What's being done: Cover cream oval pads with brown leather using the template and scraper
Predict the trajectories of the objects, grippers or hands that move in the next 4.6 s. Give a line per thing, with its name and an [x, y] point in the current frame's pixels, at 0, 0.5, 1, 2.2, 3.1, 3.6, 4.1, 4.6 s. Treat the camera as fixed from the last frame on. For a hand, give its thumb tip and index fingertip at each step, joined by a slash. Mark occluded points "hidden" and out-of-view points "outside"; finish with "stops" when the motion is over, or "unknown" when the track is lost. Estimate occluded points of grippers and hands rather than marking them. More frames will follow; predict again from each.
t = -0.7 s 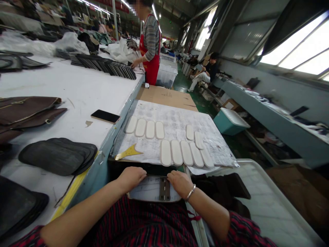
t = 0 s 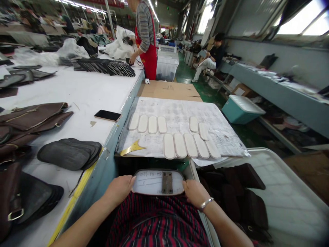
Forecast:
left hand: [134, 177]/[131, 186] [136, 182]/[132, 189] [133, 182]/[130, 188] [139, 180]/[131, 188] [130, 176]/[129, 184] [133, 175]/[130, 185] [133, 177]/[131, 185] [136, 186]/[132, 186]
right hand: [184, 182]/[185, 190] [180, 184]/[181, 189] [179, 184]/[181, 190] [174, 188]/[177, 186] [183, 179]/[183, 187] [184, 181]/[183, 188] unknown

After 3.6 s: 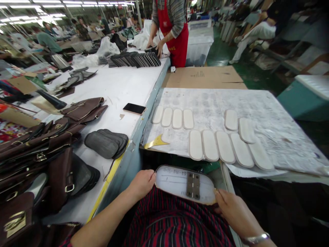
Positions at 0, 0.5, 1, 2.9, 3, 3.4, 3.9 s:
left hand: [156, 173]/[153, 183] [156, 176]/[153, 183] [159, 186]/[155, 184] [152, 175]/[153, 181] [152, 176]/[152, 181] [158, 175]/[150, 181] [159, 175]/[151, 182]

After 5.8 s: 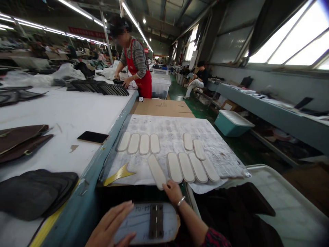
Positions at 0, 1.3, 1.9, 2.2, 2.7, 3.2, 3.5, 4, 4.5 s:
brown leather cover: hidden [149, 201] [148, 202] [144, 204] [145, 203] [146, 200] [146, 201] [146, 202] [145, 207]
cream oval pad: [157, 172] [150, 224] [148, 225] [144, 222] [144, 222] [145, 220] [144, 221] [145, 221] [144, 227]
right hand: [163, 182]/[165, 189] [167, 222]/[168, 215] [166, 224]/[168, 218] [167, 222]/[169, 218] [190, 210]/[189, 203] [173, 232]/[176, 245] [177, 240]/outside [175, 235]/outside [171, 239]/outside

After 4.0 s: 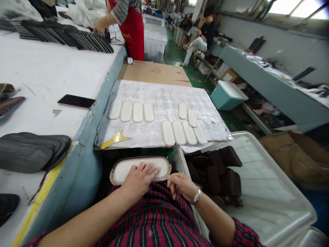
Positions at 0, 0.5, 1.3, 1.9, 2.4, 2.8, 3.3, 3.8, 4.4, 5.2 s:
brown leather cover: [141, 157] [141, 161] [140, 157] [144, 156] [146, 157] [142, 158] [143, 163] [144, 167] [143, 166] [142, 157]
cream oval pad: [141, 170] [141, 174] [142, 169] [145, 169] [147, 170] [143, 170] [144, 177] [145, 181] [146, 181] [142, 168]
left hand: [152, 182]/[161, 169] [152, 184]/[162, 173] [155, 183]/[161, 168] [154, 196]/[153, 168] [114, 170]/[111, 175] [117, 169]/[117, 161] [132, 171]/[145, 158] [130, 174]/[142, 164] [121, 176]/[130, 167] [144, 200]/[148, 176]
right hand: [167, 177]/[168, 186] [164, 179]/[166, 189] [171, 165]/[171, 172] [164, 166]/[169, 173] [166, 165]/[169, 173] [167, 162]/[171, 167] [155, 157]/[149, 162] [145, 163]/[139, 166] [134, 166]/[128, 168] [161, 170]/[156, 158]

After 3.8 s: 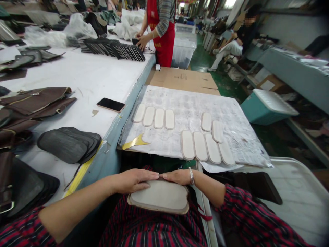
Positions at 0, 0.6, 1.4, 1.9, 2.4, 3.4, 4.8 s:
brown leather cover: [160, 178] [158, 179] [159, 174] [159, 176] [158, 173] [139, 169] [159, 183]
cream oval pad: [159, 195] [159, 196] [159, 186] [158, 187] [158, 183] [148, 181] [158, 194]
left hand: [148, 187]/[160, 178] [139, 186]/[147, 178] [158, 221]/[165, 194] [162, 211]/[166, 200] [162, 201]/[166, 198] [138, 193]/[128, 166] [143, 199]/[147, 164]
right hand: [163, 178]/[156, 177] [152, 180]/[145, 178] [180, 192]/[175, 174] [179, 209]/[173, 207] [177, 199]/[175, 201] [143, 198]/[145, 161] unknown

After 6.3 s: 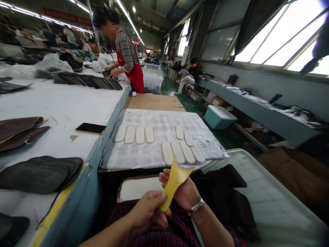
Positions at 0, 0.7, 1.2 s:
yellow scraper: [174, 181] [171, 182] [169, 186]
left hand: [165, 190]/[168, 202] [161, 203]/[163, 171] [162, 203]/[164, 176]
right hand: [180, 170]/[168, 174] [171, 170]/[173, 176] [169, 175]/[172, 181]

